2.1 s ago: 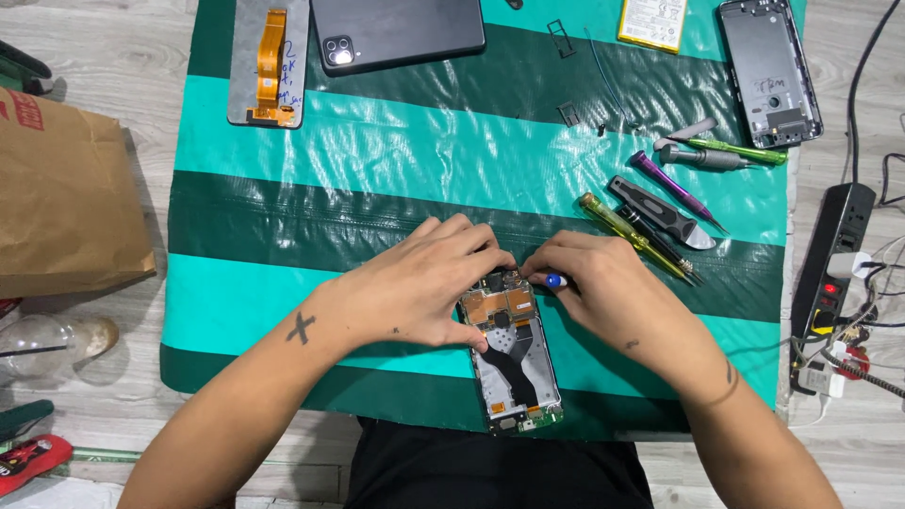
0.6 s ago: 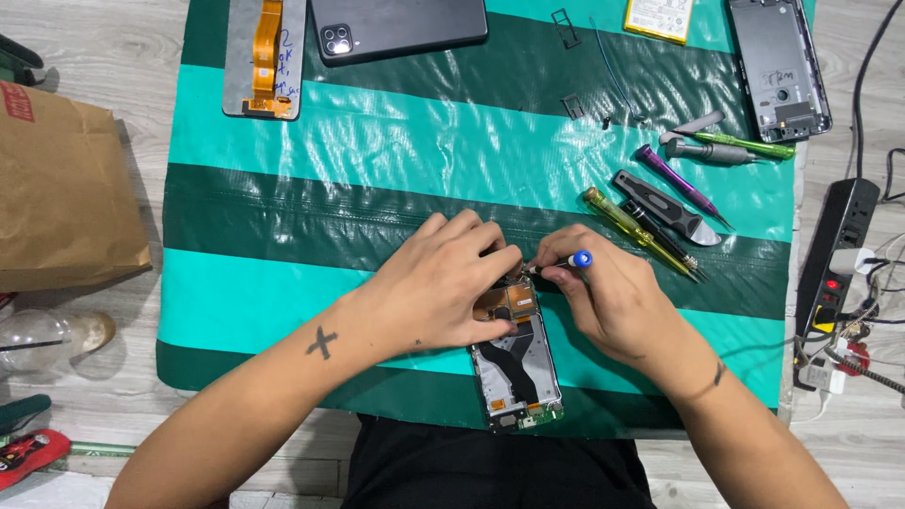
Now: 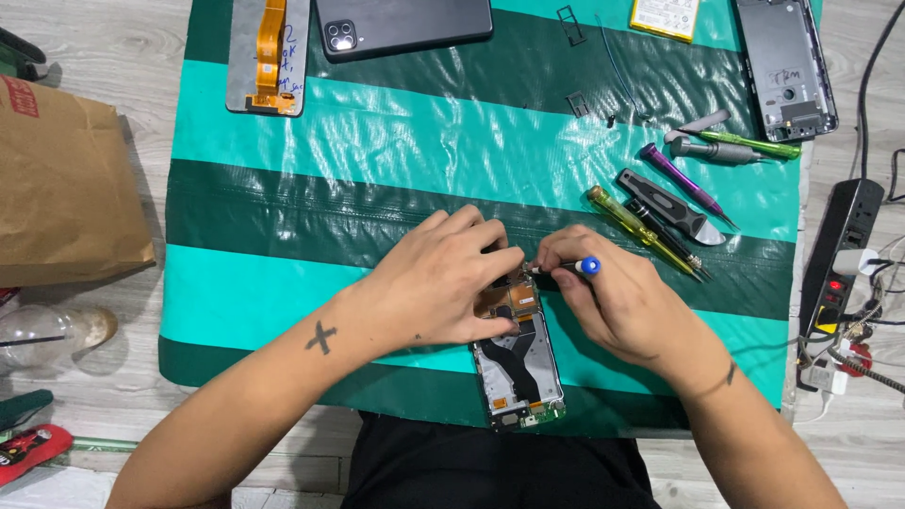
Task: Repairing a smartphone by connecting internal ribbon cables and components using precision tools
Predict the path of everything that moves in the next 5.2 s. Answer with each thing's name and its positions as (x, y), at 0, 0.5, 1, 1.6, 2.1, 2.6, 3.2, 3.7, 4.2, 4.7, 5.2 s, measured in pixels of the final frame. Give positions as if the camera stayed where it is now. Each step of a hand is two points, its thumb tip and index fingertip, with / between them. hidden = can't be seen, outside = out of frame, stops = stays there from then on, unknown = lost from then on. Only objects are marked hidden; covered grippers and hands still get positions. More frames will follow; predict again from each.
blue-capped precision screwdriver: (567, 267) (568, 268) (562, 261) (553, 272) (548, 276) (558, 278) (557, 275) (553, 278) (545, 271) (554, 283) (556, 279)
left hand: (505, 327)/(504, 274) (512, 310)/(500, 273) (503, 289)/(501, 274) (536, 275)/(542, 249) (541, 282)/(554, 241) (489, 250)/(516, 223) (506, 276)/(493, 267) stops
right hand: (553, 271)/(545, 264) (552, 274)/(549, 264) (542, 269)/(554, 257) (522, 269)/(554, 272) (544, 261)/(529, 249) (542, 271)/(534, 267) (543, 263)/(537, 255) (544, 271)/(530, 276) (540, 263)/(517, 247) (535, 278)/(526, 275) (545, 270)/(537, 271)

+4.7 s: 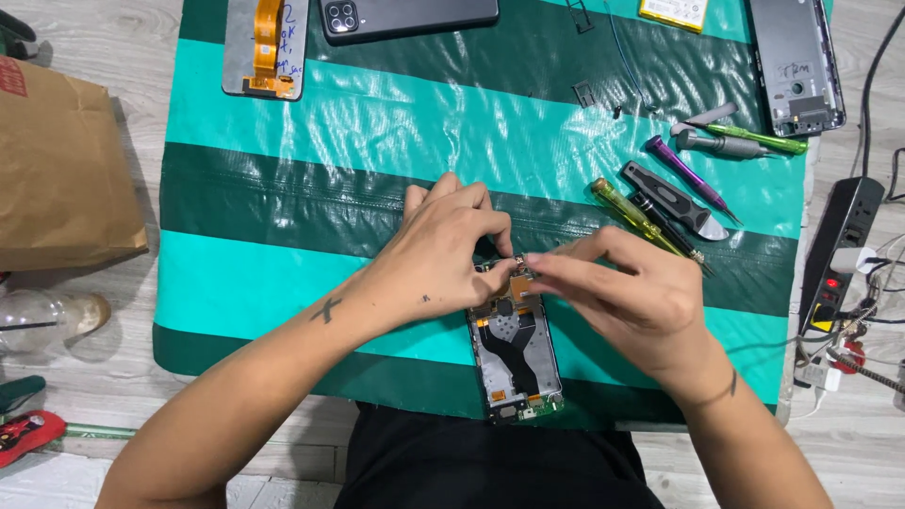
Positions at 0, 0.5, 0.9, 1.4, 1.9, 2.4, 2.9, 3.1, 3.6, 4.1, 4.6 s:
blue-capped precision screwdriver: (560, 277) (562, 272) (565, 268) (578, 271) (581, 254) (571, 258) (572, 257) (566, 264) (556, 277) (546, 283) (535, 283)
left hand: (506, 270)/(494, 264) (507, 272)/(492, 265) (507, 269)/(495, 265) (503, 263)/(495, 262) (495, 254)/(497, 244) (500, 287)/(496, 274) (502, 293)/(498, 268) (504, 293)/(497, 263) (501, 293)/(495, 266) (492, 301)/(482, 267) (491, 303)/(478, 272)
right hand: (541, 272)/(532, 269) (551, 263)/(543, 264) (548, 266)/(545, 262) (562, 258)/(558, 250) (584, 256)/(574, 219) (578, 256)/(560, 240) (574, 254)/(560, 226) (562, 262)/(547, 238) (531, 276)/(526, 262) (522, 282)/(512, 279) (521, 276)/(512, 269)

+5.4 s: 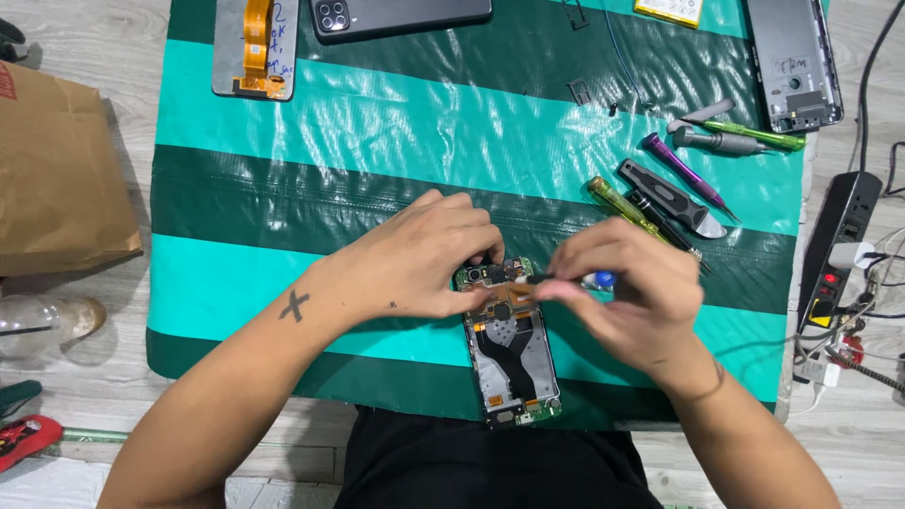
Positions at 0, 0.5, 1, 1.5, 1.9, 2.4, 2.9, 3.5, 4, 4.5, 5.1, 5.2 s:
blue-capped precision screwdriver: (570, 279) (556, 238) (548, 234) (555, 241) (579, 261) (575, 283) (573, 289) (604, 245) (623, 270) stops
opened phone with exposed circuit board: (509, 342) (511, 343) (512, 342) (512, 340) (513, 340) (508, 316) (506, 310) (514, 289) (526, 311) (529, 328) stops
yellow translucent screwdriver: (635, 215) (635, 215) (635, 215) (635, 215) (635, 215) (635, 215) (635, 215) (635, 215) (635, 215) (702, 256) (734, 261) (734, 261)
left hand: (488, 302)/(475, 271) (486, 292)/(476, 271) (493, 282)/(486, 264) (492, 266)/(479, 258) (509, 286)/(485, 261) (501, 252)/(491, 240) (493, 264)/(475, 234) (481, 213)/(477, 189) (504, 246)/(504, 215) (351, 91)/(309, 15) (277, 94)/outside (276, 97)/outside
right hand: (531, 279)/(556, 279) (564, 246)/(562, 246) (554, 252)/(544, 235) (567, 253)/(545, 221) (545, 269)/(549, 253) (553, 277)/(556, 279) (539, 289)/(547, 279) (585, 249)/(586, 231) (621, 226)/(616, 202) (662, 233)/(657, 200) (512, 350)/(521, 209) (509, 352)/(511, 210)

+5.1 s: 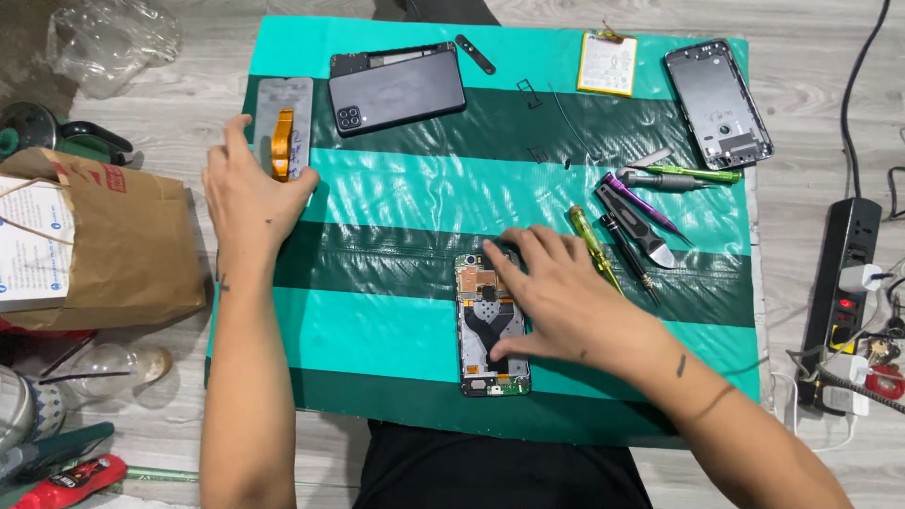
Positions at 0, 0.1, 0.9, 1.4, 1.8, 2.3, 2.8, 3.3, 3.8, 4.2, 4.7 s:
black phone back housing with fingerprint hole: (717, 105) (717, 105) (717, 105) (717, 105) (715, 105) (716, 61) (507, 191) (477, 166) (513, 177) (635, 162) (620, 177)
dark phone back with square quad camera: (397, 93) (397, 93) (408, 89) (396, 54) (399, 74) (384, 81) stops
left hand: (306, 174)/(245, 120) (305, 177)/(243, 120) (384, 132)/(367, 54) (364, 88)/(364, 38) (372, 112)/(369, 60) (442, 166)/(443, 109) (448, 187)/(448, 142) (422, 171)/(410, 125) (467, 217)/(437, 184) (498, 302)/(502, 254) (499, 315)/(500, 264)
right hand: (490, 362)/(485, 243) (491, 366)/(479, 245) (498, 354)/(481, 255) (510, 302)/(500, 230) (699, 140)/(743, 131) (789, 93)/(752, 103) (561, 214)/(552, 203) (557, 216)/(607, 121) (573, 215)/(557, 202) (651, 166)/(642, 156) (635, 173)/(627, 172)

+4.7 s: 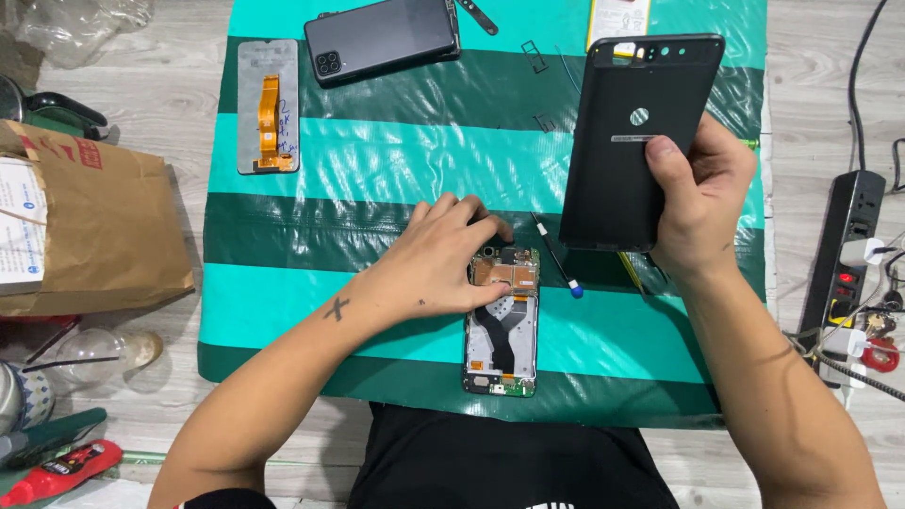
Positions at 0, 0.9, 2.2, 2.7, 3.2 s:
black phone back housing with fingerprint hole: (639, 143) (750, 100) (582, 332) (577, 318) (577, 318)
left hand: (507, 292)/(507, 239) (485, 313)/(483, 249) (434, 180)/(441, 166) (449, 184)/(454, 178) (483, 241)/(481, 237)
right hand: (658, 138)/(647, 137) (775, 88)/(783, 72) (566, 287)/(563, 292) (609, 124)/(616, 119) (626, 116)/(635, 119)

